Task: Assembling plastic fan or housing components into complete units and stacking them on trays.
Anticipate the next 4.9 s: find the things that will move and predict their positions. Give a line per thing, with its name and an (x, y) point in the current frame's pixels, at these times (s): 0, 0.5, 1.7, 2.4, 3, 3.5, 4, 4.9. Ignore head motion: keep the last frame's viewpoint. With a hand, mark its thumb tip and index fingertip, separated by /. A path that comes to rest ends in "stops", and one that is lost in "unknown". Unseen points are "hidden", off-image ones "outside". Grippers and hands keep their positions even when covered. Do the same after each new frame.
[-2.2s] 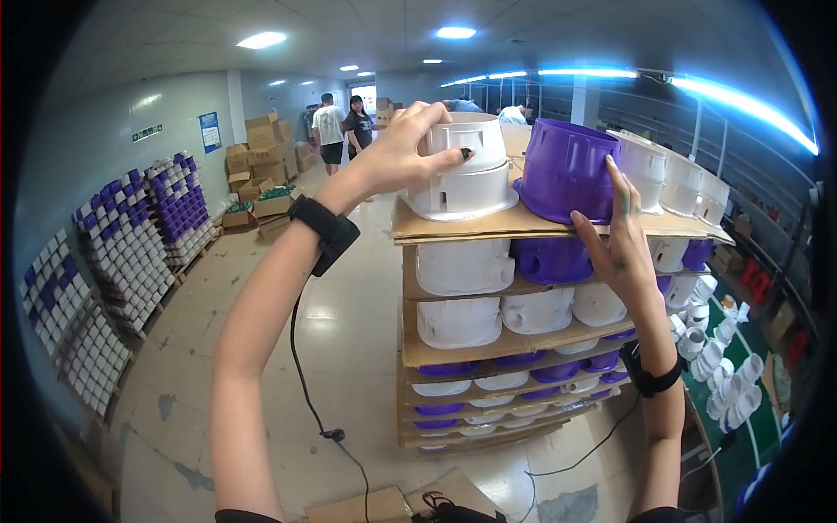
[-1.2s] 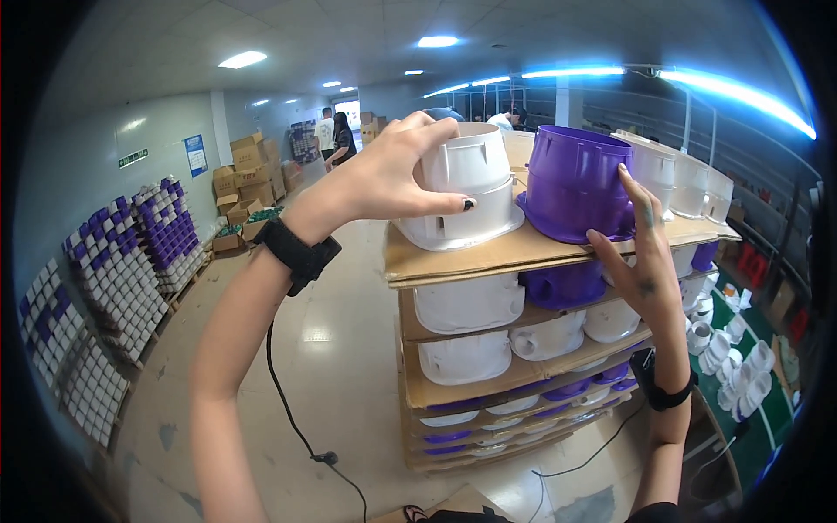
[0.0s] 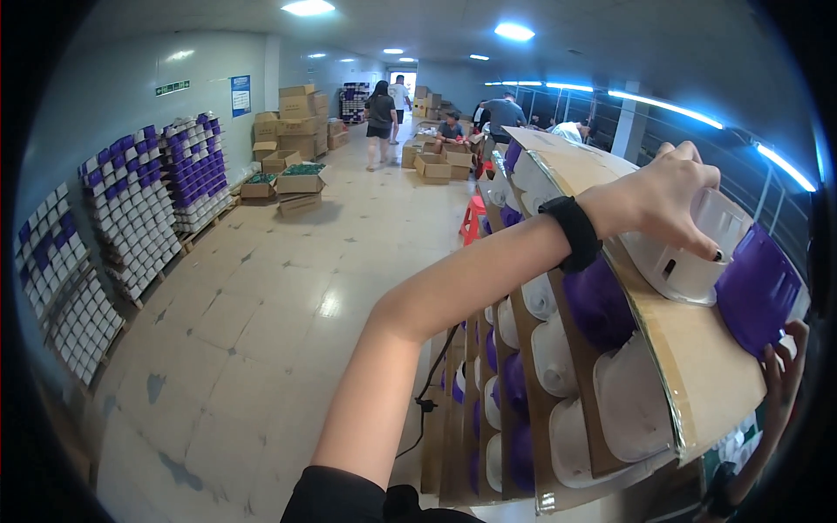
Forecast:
white plastic housing with ring: (687, 248) (679, 244) (606, 158) (616, 158) stops
purple plastic housing with ring: (758, 290) (751, 305) (701, 217) (738, 225) (744, 227) (752, 250) stops
left hand: (707, 262)/(703, 195) (676, 259)/(686, 214) (590, 158)/(626, 147) (598, 160)/(633, 145) (594, 164)/(624, 147) stops
right hand: (774, 345)/(791, 318) (747, 330)/(764, 297) (695, 259)/(729, 252) (714, 260)/(722, 260) (742, 259)/(748, 251) (763, 235)/(774, 226) (761, 234)/(766, 229) (762, 236)/(765, 233)

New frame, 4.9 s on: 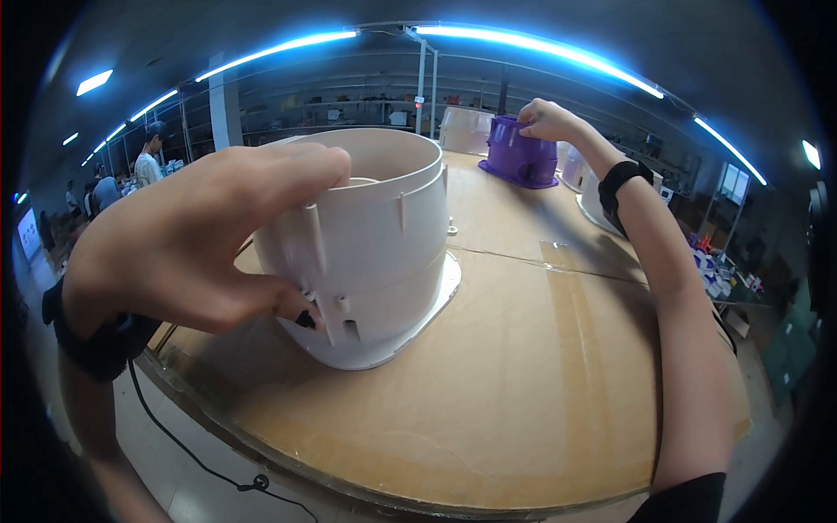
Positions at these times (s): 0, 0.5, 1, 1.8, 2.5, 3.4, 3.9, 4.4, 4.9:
white plastic housing with ring: (360, 248) (362, 249) (355, 248) (365, 237) (361, 240) (377, 234) (404, 177) stops
left hand: (294, 296)/(350, 210) (300, 306)/(349, 219) (288, 295)/(333, 210) (294, 292)/(345, 210) (285, 303)/(344, 218) (311, 272)/(368, 168) (388, 201)/(415, 136) (401, 189)/(399, 142) (410, 176)/(419, 139)
right hand: (523, 132)/(520, 125) (502, 163)/(511, 126) (514, 168)/(514, 124) outside outside (279, 106)/(265, 99) (396, 94)/(409, 102) (411, 95)/(421, 97) (408, 96)/(417, 93)

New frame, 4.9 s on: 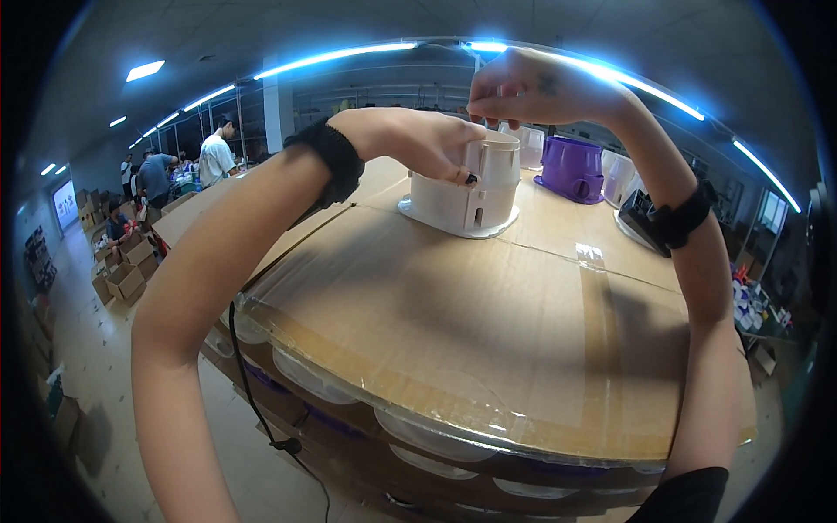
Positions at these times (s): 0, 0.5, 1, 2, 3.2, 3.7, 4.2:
white plastic housing with ring: (464, 183) (467, 174) (504, 155) stops
left hand: (471, 180)/(479, 150) (431, 146)/(447, 102) (378, 312)/(382, 242) (362, 334)/(363, 264) (364, 336)/(367, 269) (366, 333)/(362, 268) (364, 327)/(364, 264)
right hand: (474, 115)/(480, 112) (475, 256)/(463, 247) (515, 202)/(504, 196) (572, 165)/(577, 149) (520, 147)/(522, 134) (518, 138)/(515, 127) (515, 137)/(511, 126)

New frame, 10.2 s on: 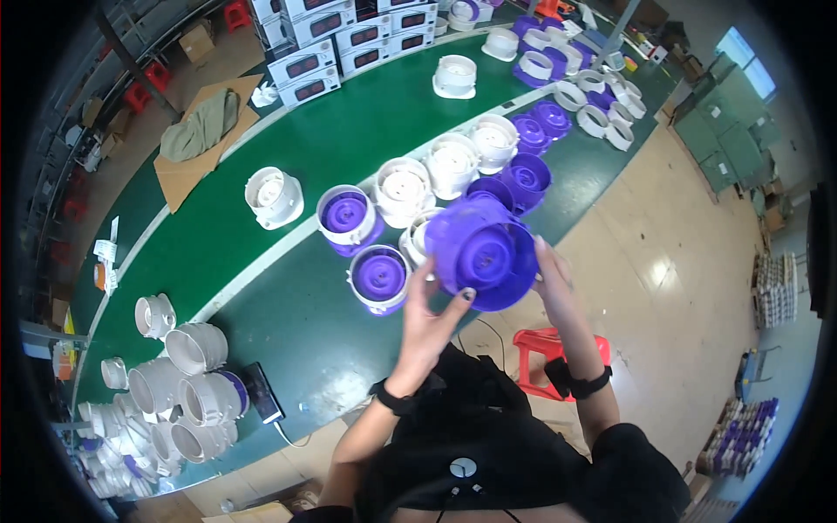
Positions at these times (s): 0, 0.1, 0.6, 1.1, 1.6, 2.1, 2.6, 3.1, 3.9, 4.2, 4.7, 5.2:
purple plastic housing: (481, 255) (527, 274) (584, 221) (559, 182) (556, 180) (554, 152) stops
white plastic housing: (273, 197) (273, 197) (273, 197) (273, 197) (273, 197) (273, 197) (328, 176) (338, 123) (590, 217) (577, 209) (568, 192) (576, 183)
left hand: (470, 295)/(437, 257) (517, 304)/(487, 273) (583, 231)/(560, 221) (565, 187)/(547, 188) (549, 190)/(547, 181) (215, 143)/(228, 144) (309, 177)/(310, 185) (336, 135)/(317, 134) (591, 234)/(577, 227) (580, 222)/(568, 219) (575, 203)/(555, 203) (558, 180)/(544, 171)
right hand: (543, 240)/(521, 234) (582, 262)/(563, 260) (616, 208)/(603, 215) (583, 160)/(574, 171) (577, 156)/(570, 162) (430, 82)/(423, 97) (336, 148)/(338, 160) (391, 83)/(379, 93) (613, 199)/(599, 204) (597, 189)/(585, 197) (587, 172)/(577, 181) (616, 148)/(604, 149)

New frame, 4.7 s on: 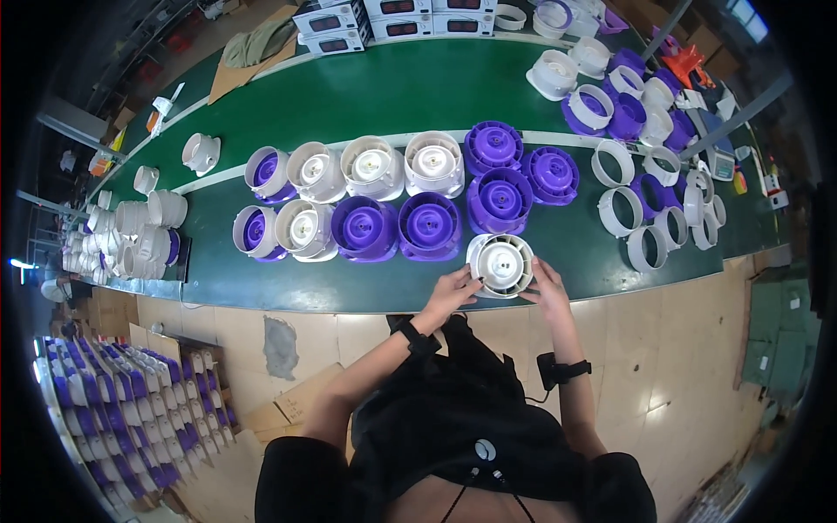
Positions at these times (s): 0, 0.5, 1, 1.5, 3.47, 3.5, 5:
white plastic housing: (200, 153) (200, 153) (200, 153) (200, 153) (258, 260) (271, 269) (431, 274)
left hand: (482, 282)/(473, 265) (284, 237)/(301, 220) (125, 208)/(132, 191) (97, 172)/(103, 155) (241, 284)/(253, 256) (253, 294)/(266, 267) (403, 271)/(405, 272)
right hand: (536, 257)/(531, 259) (558, 252)/(557, 244) (293, 222)/(313, 205) (214, 216)/(227, 197) (284, 292)/(309, 270) (299, 303)/(325, 284) (458, 296)/(462, 302)

